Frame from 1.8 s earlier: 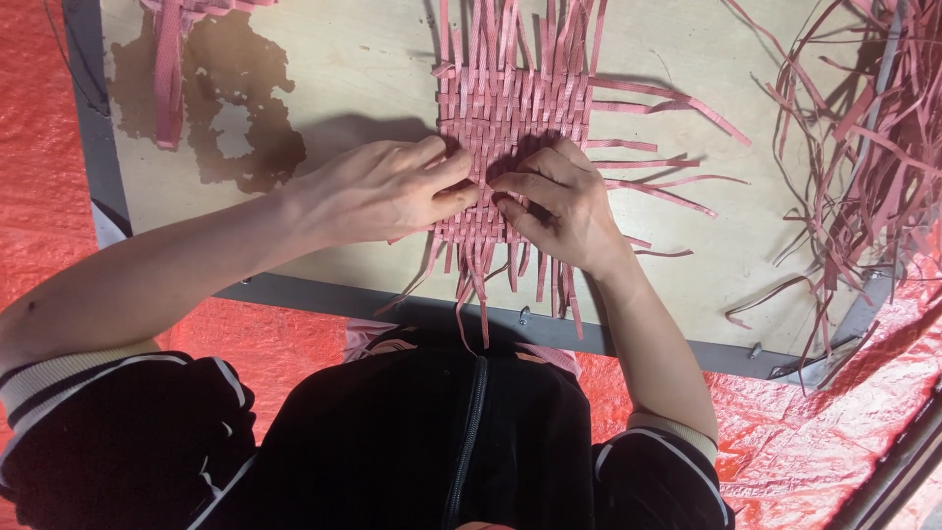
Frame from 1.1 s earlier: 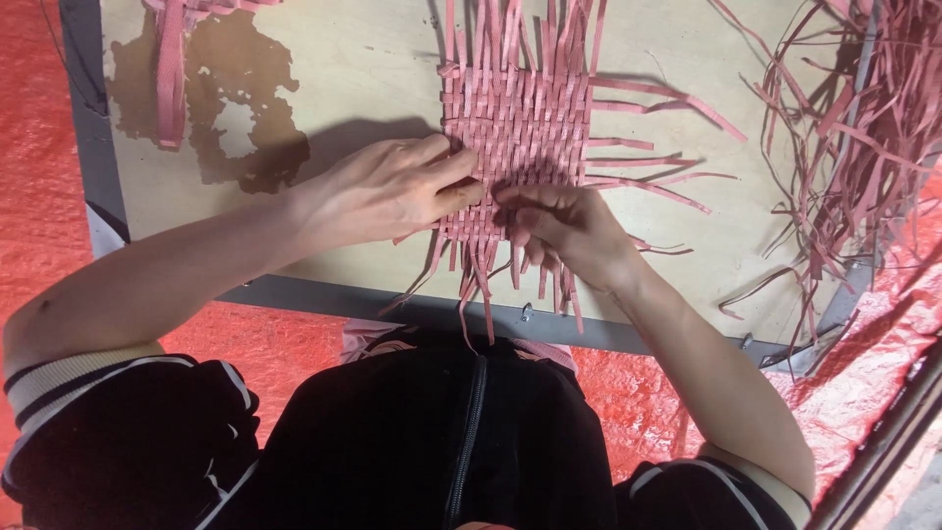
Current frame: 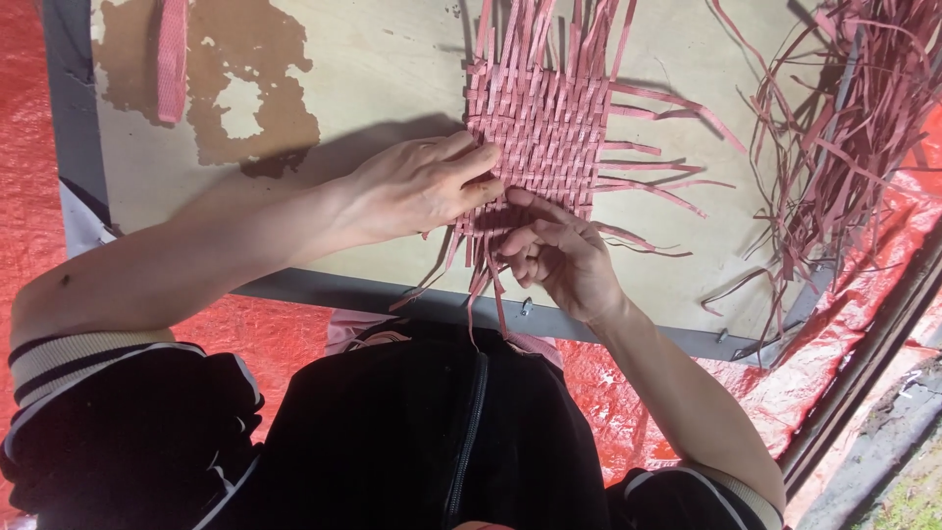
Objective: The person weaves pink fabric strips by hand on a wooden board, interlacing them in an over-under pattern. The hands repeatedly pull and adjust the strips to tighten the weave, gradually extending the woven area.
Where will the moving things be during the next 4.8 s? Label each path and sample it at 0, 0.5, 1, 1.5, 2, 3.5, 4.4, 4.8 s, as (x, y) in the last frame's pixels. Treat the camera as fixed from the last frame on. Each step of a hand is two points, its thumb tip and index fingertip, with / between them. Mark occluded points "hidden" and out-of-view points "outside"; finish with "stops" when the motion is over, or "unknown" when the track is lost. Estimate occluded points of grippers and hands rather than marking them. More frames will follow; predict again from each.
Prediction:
left hand: (443, 186)/(491, 177) (453, 179)/(480, 183) (461, 189)/(479, 185) (469, 176)/(491, 175) (467, 192)/(474, 196) (467, 148)/(510, 173) (481, 189)/(481, 188) (479, 192)/(470, 189)
right hand: (539, 227)/(515, 195) (537, 213)/(514, 202) (522, 196)/(512, 205) (519, 195)/(504, 202) (518, 195)/(502, 202) (524, 184)/(553, 182) (524, 192)/(551, 181) (531, 191)/(553, 185)

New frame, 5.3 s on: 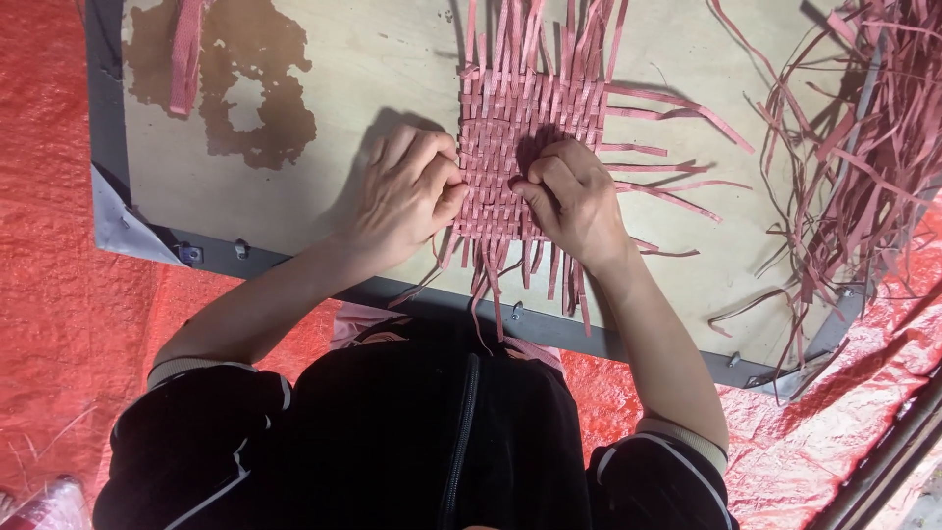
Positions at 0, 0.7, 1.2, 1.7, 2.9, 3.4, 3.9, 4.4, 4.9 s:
left hand: (462, 178)/(443, 182) (461, 180)/(455, 165) (436, 159)/(443, 173) (430, 142)/(426, 132) (463, 141)/(447, 142) (449, 172)/(444, 158) (462, 166)/(451, 153) (457, 151)/(451, 151) (466, 166)/(452, 154)
right hand: (512, 183)/(535, 182) (515, 183)/(533, 178) (510, 178)/(528, 174) (543, 172)/(544, 172) (493, 148)/(521, 151) (490, 144)/(525, 149) (504, 158)/(516, 149) (531, 135)/(531, 137) (534, 146)/(526, 140)

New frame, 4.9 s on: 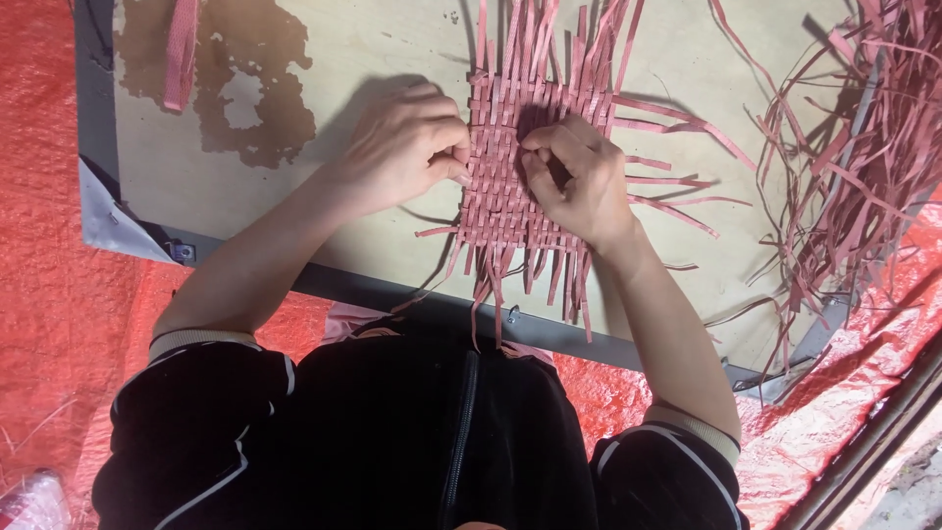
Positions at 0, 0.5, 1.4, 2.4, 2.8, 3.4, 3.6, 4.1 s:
left hand: (468, 169)/(454, 157) (459, 158)/(459, 143) (462, 151)/(461, 153) (458, 158)/(459, 155) (451, 162)/(465, 152) (455, 174)/(466, 124) stops
right hand: (538, 154)/(530, 147) (512, 189)/(517, 173) (490, 201)/(494, 152) (487, 160)/(502, 155) (496, 157)/(507, 153) (498, 185)/(518, 121) (491, 171)/(512, 130) (505, 165)/(517, 130)

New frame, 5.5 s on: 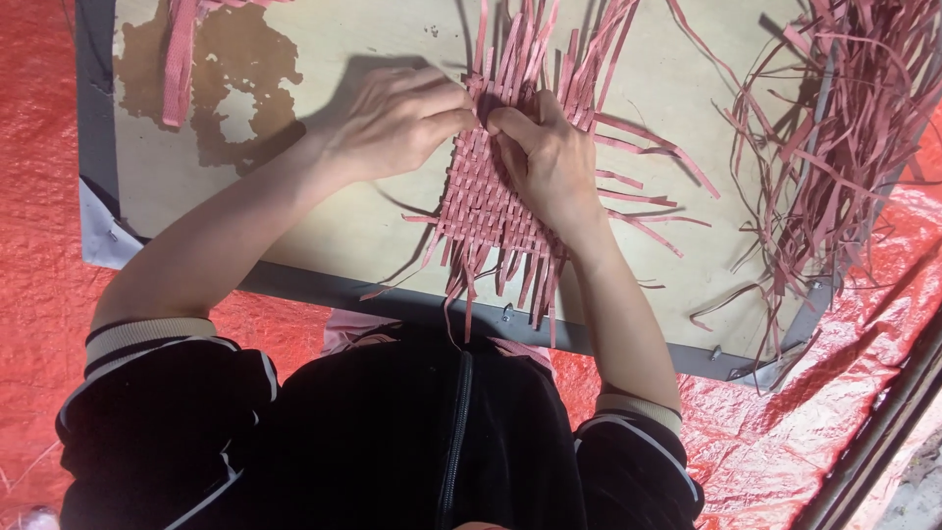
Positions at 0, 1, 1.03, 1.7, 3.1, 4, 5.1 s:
pink woven strip mat: (514, 168) (515, 168) (516, 170) (518, 169) (515, 140) (512, 135) (508, 135)
left hand: (471, 115)/(472, 118) (465, 138)/(451, 96) (461, 131)/(450, 93) (529, 267)/(554, 241) (504, 245)/(534, 221) (531, 255)/(535, 215) (531, 271)/(547, 216)
right hand: (498, 122)/(495, 122) (641, 188)/(631, 174) (643, 190)/(635, 178) (617, 249)/(620, 241) (584, 200)/(591, 200) (622, 196)/(624, 196) (563, 171)/(554, 177)

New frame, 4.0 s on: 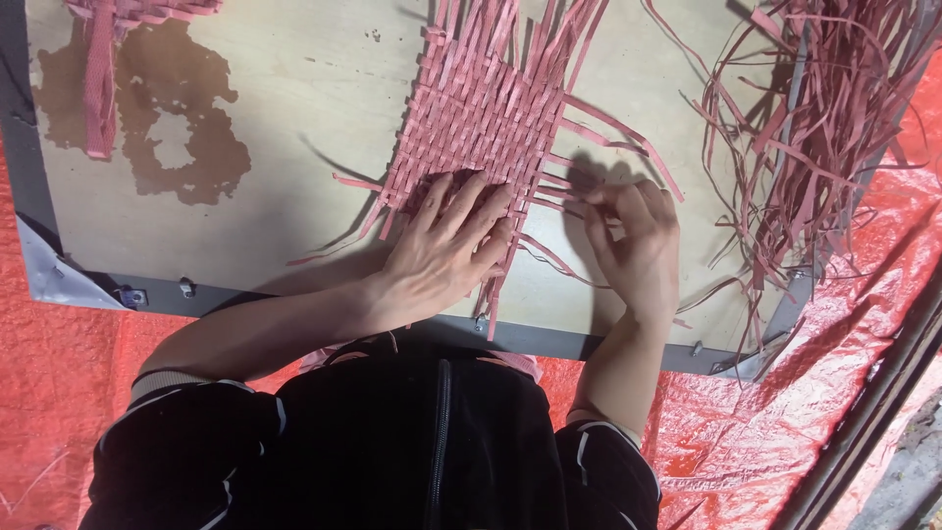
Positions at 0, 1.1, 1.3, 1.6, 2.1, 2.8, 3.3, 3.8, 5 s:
right hand: (592, 202)/(593, 202) (524, 183)/(515, 189) (529, 179)/(532, 203) (542, 187)/(538, 191) (555, 188)/(563, 198) (539, 174)/(545, 207) (537, 178)/(556, 204) (541, 179)/(550, 199) (537, 173)/(540, 174)

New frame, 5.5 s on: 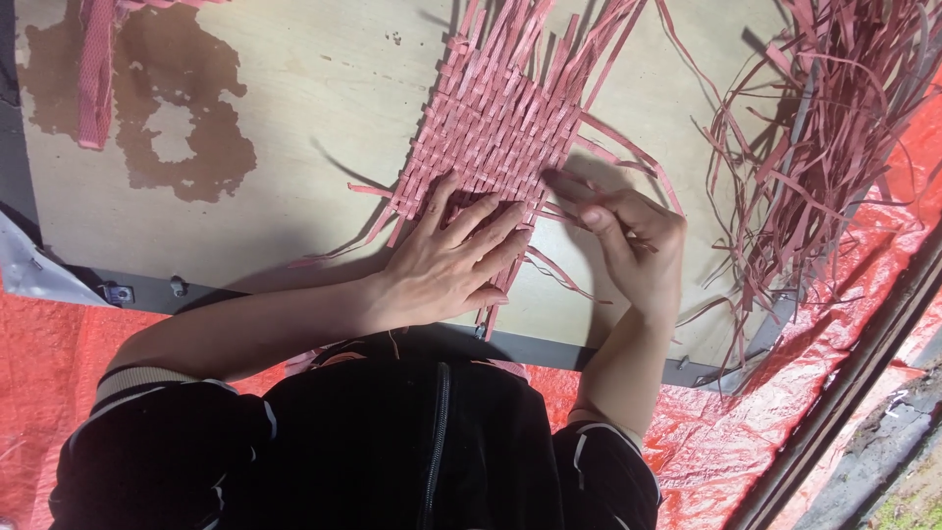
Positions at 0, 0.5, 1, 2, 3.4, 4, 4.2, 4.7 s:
pink woven strip mat: (486, 150) (482, 150) (485, 149) (486, 149) (493, 156) (496, 156) (499, 158) (503, 162)
left hand: (509, 297)/(526, 236) (510, 296)/(528, 235) (510, 296)/(528, 235) (511, 294)/(535, 223) (510, 226)/(521, 193) (514, 189)/(536, 192) (516, 188)/(524, 191) (529, 177)/(540, 188)
right hand: (579, 206)/(577, 211) (568, 210)/(576, 218) (543, 203)/(566, 235) (541, 203)/(534, 198) (545, 200)/(550, 199) (560, 202)/(565, 198) (559, 203)/(563, 202) (566, 207)/(577, 214)

